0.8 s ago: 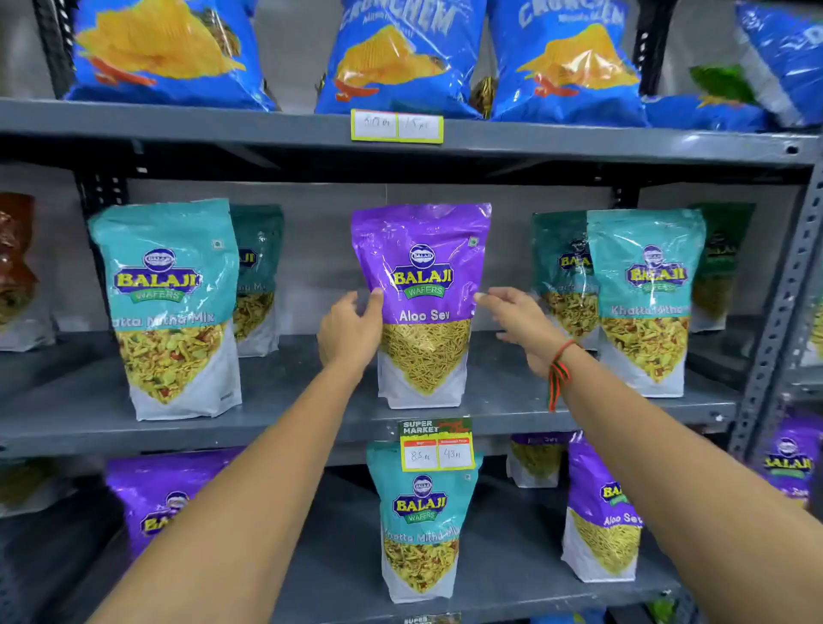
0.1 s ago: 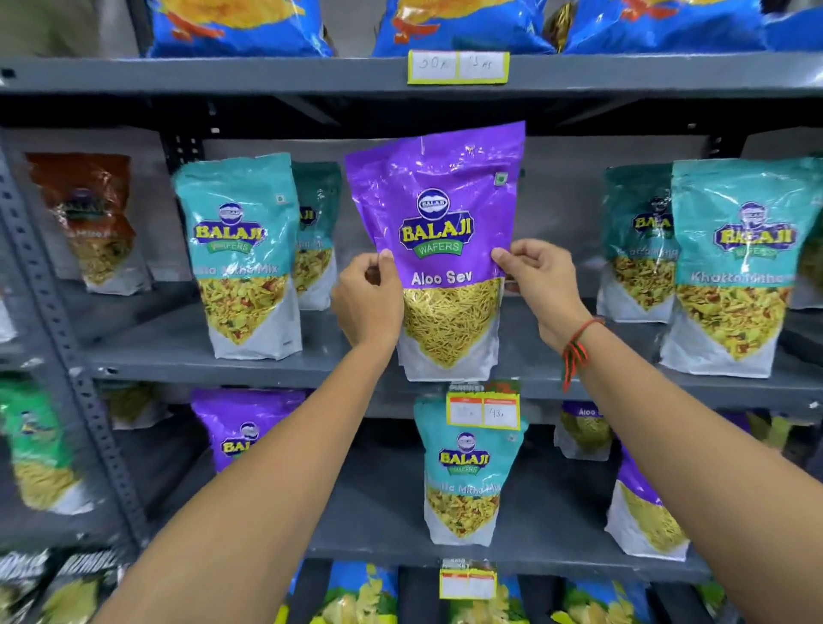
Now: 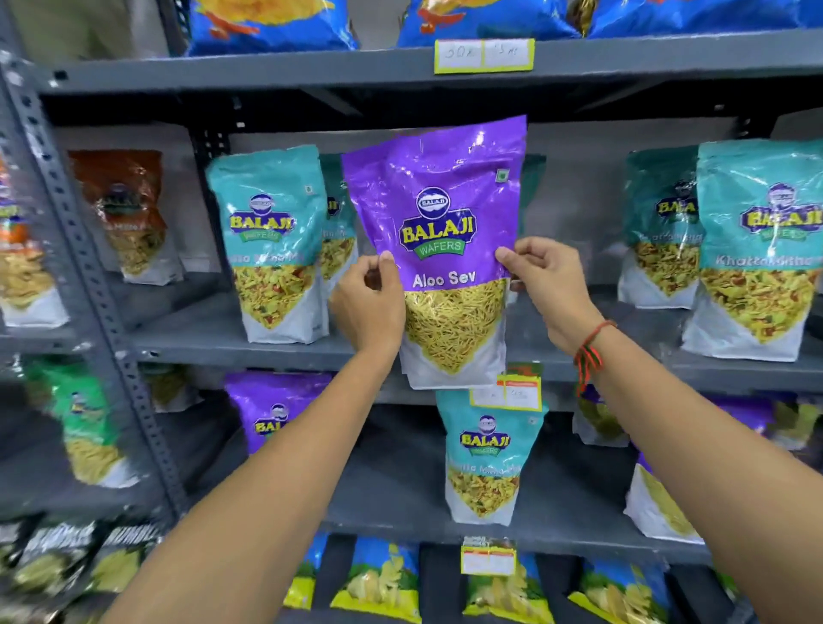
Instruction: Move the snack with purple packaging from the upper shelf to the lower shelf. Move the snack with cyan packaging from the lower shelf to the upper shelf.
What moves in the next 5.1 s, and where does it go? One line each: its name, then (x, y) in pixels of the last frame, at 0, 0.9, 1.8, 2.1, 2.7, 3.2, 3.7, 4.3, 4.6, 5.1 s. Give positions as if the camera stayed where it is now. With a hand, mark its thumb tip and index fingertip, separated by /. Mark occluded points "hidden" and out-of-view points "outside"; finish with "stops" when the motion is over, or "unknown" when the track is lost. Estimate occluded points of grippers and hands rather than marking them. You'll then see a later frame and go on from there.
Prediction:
purple Balaji Aloo Sev snack pouch: (444, 253) (372, 451) (371, 446) (384, 428) stops
cyan Balaji Khatta Mitha Mix snack pouch: (486, 455) (486, 455) (486, 455) (486, 455) (489, 449) (497, 489) (499, 443) (499, 241) (497, 252) (497, 250)
left hand: (383, 253)/(393, 271) (337, 454)/(339, 463) (339, 454)/(336, 454) (378, 442)/(373, 447) (460, 429)/(446, 431) (463, 468)/(459, 496) (448, 407)/(450, 418) (458, 196)/(460, 218) (457, 216)/(463, 231) (461, 240)/(456, 242)
right hand: (497, 251)/(499, 262) (411, 457)/(425, 479) (412, 442)/(414, 452) (433, 442)/(438, 442) (519, 445)/(514, 444) (533, 484)/(527, 473) (549, 418)/(579, 445) (543, 210)/(538, 208) (535, 227)/(532, 225) (532, 242)/(535, 238)

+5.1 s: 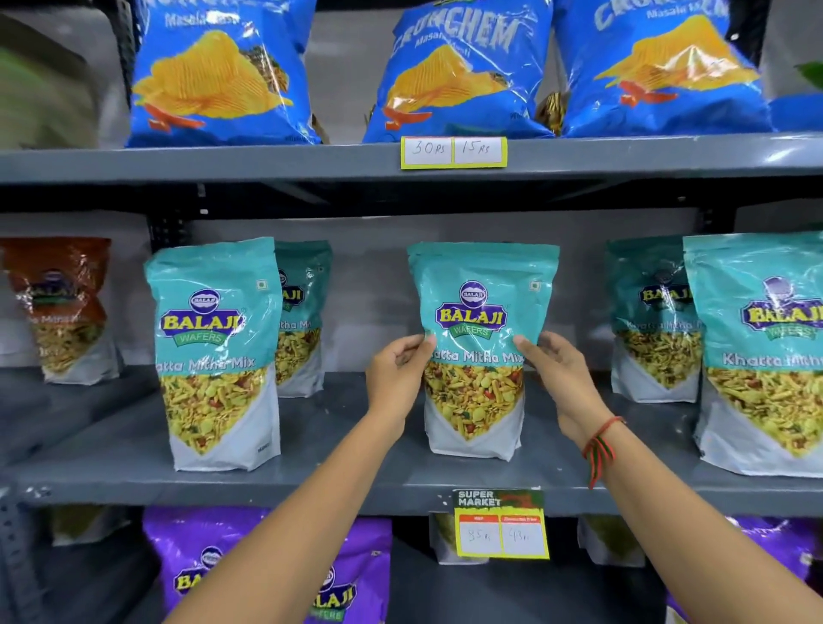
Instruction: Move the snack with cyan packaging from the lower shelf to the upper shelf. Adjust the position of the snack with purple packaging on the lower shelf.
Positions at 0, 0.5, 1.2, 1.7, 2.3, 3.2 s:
purple Balaji Aloo Sev snack pouch: (347, 585) (347, 585) (333, 606) (407, 595) (474, 593) (476, 600)
left hand: (434, 340)/(429, 341) (315, 432)/(319, 429) outside (367, 613)/(364, 616) (437, 606)/(434, 610) (433, 584)/(430, 577)
right hand: (515, 342)/(517, 335) (379, 500)/(384, 483) outside (454, 597)/(449, 600) (525, 605)/(522, 605) (527, 603)/(528, 599)

